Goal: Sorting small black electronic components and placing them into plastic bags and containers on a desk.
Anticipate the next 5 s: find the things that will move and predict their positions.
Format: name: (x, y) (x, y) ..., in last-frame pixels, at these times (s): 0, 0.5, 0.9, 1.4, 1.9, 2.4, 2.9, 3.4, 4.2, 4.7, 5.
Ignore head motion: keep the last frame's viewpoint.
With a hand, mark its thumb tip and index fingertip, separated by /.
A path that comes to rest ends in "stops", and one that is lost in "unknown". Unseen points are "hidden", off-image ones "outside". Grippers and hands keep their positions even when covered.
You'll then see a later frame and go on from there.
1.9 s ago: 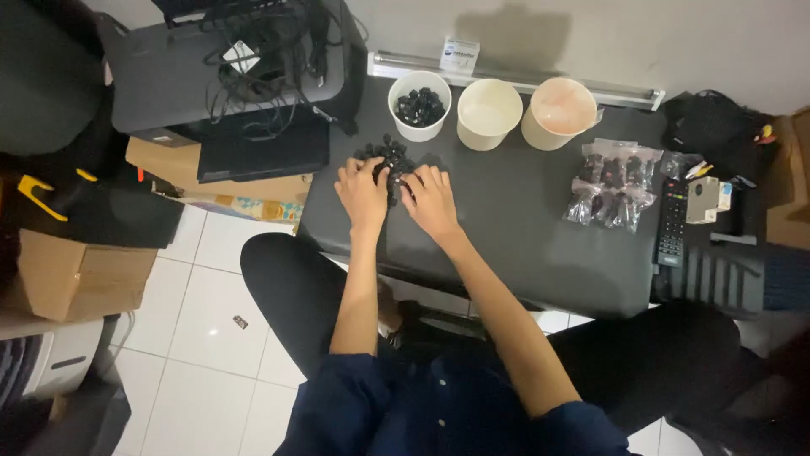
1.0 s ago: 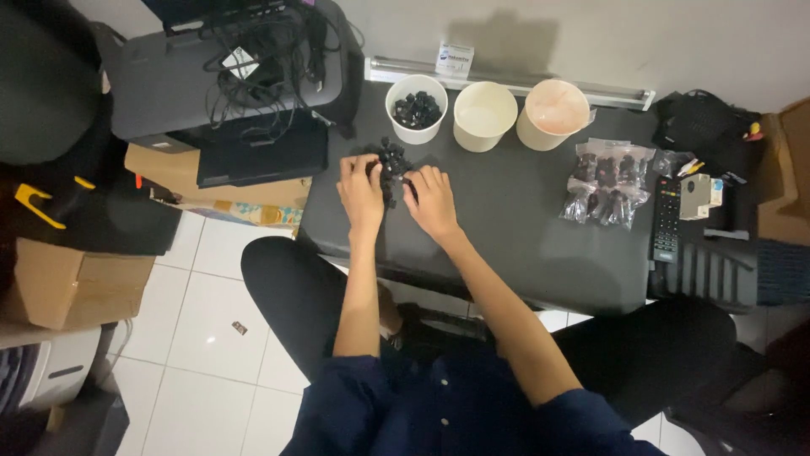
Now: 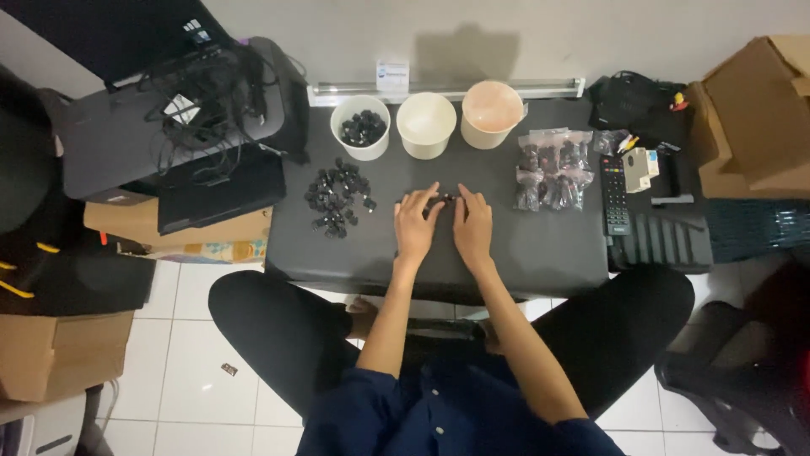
small black electronic component: hidden hidden hidden hidden (349, 203) (376, 192) (459, 189) (453, 191) hidden hidden hidden
small black electronic component: hidden hidden hidden hidden (318, 212) (363, 199) (438, 198) (433, 195) hidden hidden hidden
left hand: (443, 202)/(439, 185) (423, 200)/(428, 192) (314, 207)/(315, 204) (328, 218)/(323, 215) (318, 209)/(317, 211) (368, 194)/(367, 190) (438, 198)/(437, 194) (431, 197)/(430, 187) (387, 147)/(390, 156) (405, 164)/(412, 170) (382, 159)/(385, 164)
right hand: (460, 198)/(458, 188) (463, 195)/(457, 190) (371, 212)/(369, 200) (349, 207)/(346, 200) (349, 208)/(348, 197) (378, 195)/(376, 184) (461, 192)/(460, 180) (462, 194)/(457, 183) (448, 128)/(450, 144) (442, 158)/(443, 169) (442, 144)/(441, 156)

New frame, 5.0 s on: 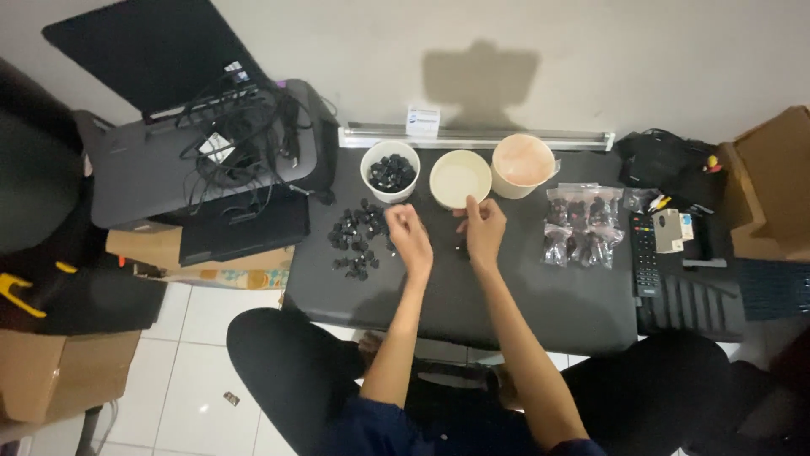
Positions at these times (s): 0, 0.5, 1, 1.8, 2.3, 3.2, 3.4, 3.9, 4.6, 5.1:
white paper cup of black components: (390, 171) (396, 181) (396, 192) (395, 175) stops
left hand: (406, 207)/(409, 211) (394, 211)/(370, 192) (387, 221)/(368, 202) (385, 199)/(366, 183) (393, 219)/(395, 207) (457, 257)/(461, 248) (475, 235)/(480, 228) (527, 178)/(523, 164) (523, 169)/(514, 170) (531, 153)/(530, 153)
right hand: (469, 197)/(467, 209) (442, 208)/(437, 217) (412, 215)/(418, 216) (409, 190)/(406, 198) (434, 220)/(430, 221) (488, 251)/(484, 241) (507, 240)/(504, 229) (535, 200)/(539, 171) (524, 201)/(535, 173) (534, 203)/(561, 173)

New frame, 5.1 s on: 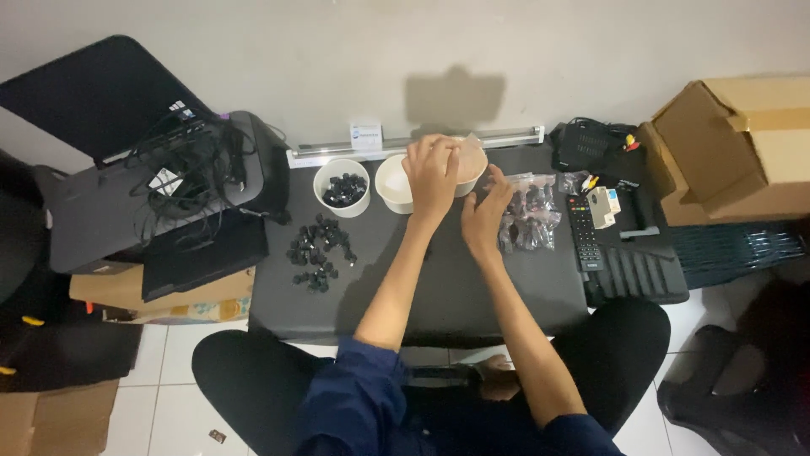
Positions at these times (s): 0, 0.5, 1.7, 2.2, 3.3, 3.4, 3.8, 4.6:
small clear zip bag: (467, 149) (406, 250) (415, 248) (411, 249) (415, 253) (414, 252) (418, 257) (408, 263)
left hand: (455, 151)/(455, 150) (388, 250)/(395, 247) (405, 255)/(388, 240) (392, 252)/(386, 238) (420, 263)/(411, 236) (420, 263)/(411, 236) (423, 266)/(415, 240) (425, 263)/(418, 246)
right hand: (474, 198)/(491, 166) (432, 252)/(429, 238) (435, 249)/(434, 239) (431, 250)/(433, 238) (426, 257)/(425, 251) (422, 258)/(424, 251) (418, 265)/(424, 258) (425, 264)/(409, 260)

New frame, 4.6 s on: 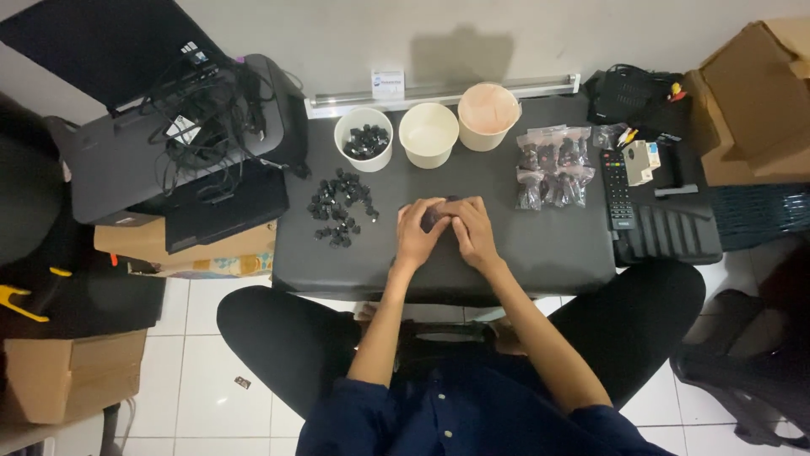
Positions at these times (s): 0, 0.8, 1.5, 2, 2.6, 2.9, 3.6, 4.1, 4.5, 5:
small clear zip bag: (434, 217) (435, 218) (434, 213) (424, 208) (433, 214) (435, 214) (415, 208) (414, 208) (416, 209) (422, 208)
left hand: (451, 217)/(443, 200) (447, 215)/(446, 209) (437, 207)/(440, 206) (409, 191)/(431, 195) (423, 203)/(448, 205) (428, 199)/(456, 210) (395, 192)/(426, 187) (392, 191)/(422, 184) (394, 190)/(429, 189) (403, 188)/(435, 189)
right hand: (453, 216)/(436, 213) (447, 218)/(436, 217) (452, 213)/(447, 206) (437, 225)/(436, 203) (437, 222)/(435, 200) (439, 220)/(440, 201) (456, 206)/(455, 194) (463, 208)/(455, 199) (461, 207)/(456, 201) (466, 202)/(468, 191)

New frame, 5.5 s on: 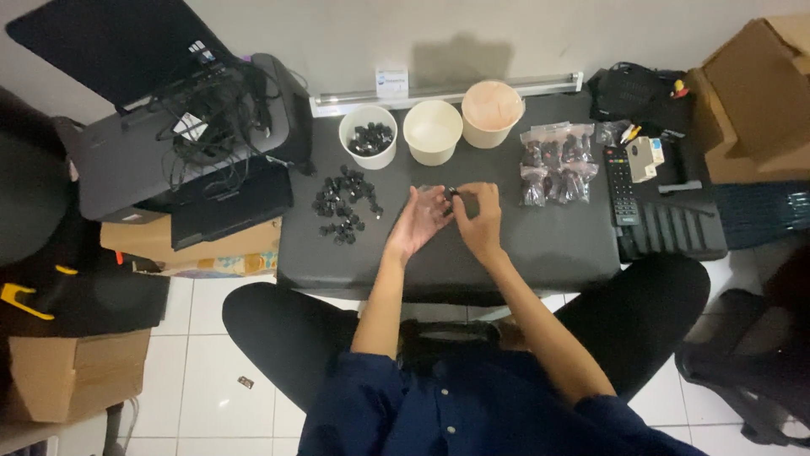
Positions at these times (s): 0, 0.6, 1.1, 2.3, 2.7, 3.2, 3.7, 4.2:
left hand: (414, 184)/(443, 187) (426, 184)/(454, 201) (431, 192)/(454, 201) (406, 187)/(433, 187) (420, 192)/(442, 188) (424, 190)/(445, 190) (420, 187)/(440, 187) (415, 183)/(437, 183)
right hand: (456, 196)/(460, 190) (444, 197)/(438, 198) (445, 200)/(443, 200) (463, 198)/(463, 190) stops

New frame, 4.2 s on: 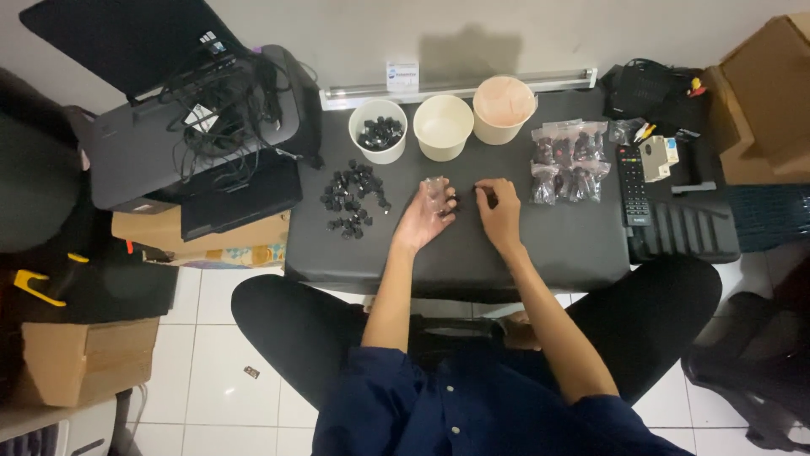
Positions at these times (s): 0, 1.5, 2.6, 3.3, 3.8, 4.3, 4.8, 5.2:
right hand: (480, 189)/(477, 186) (455, 187)/(452, 176) (462, 201)/(459, 192) (466, 201)/(471, 189) (468, 198)/(467, 192) (471, 198)/(470, 193) (471, 195)/(469, 187) (473, 192)/(469, 186)

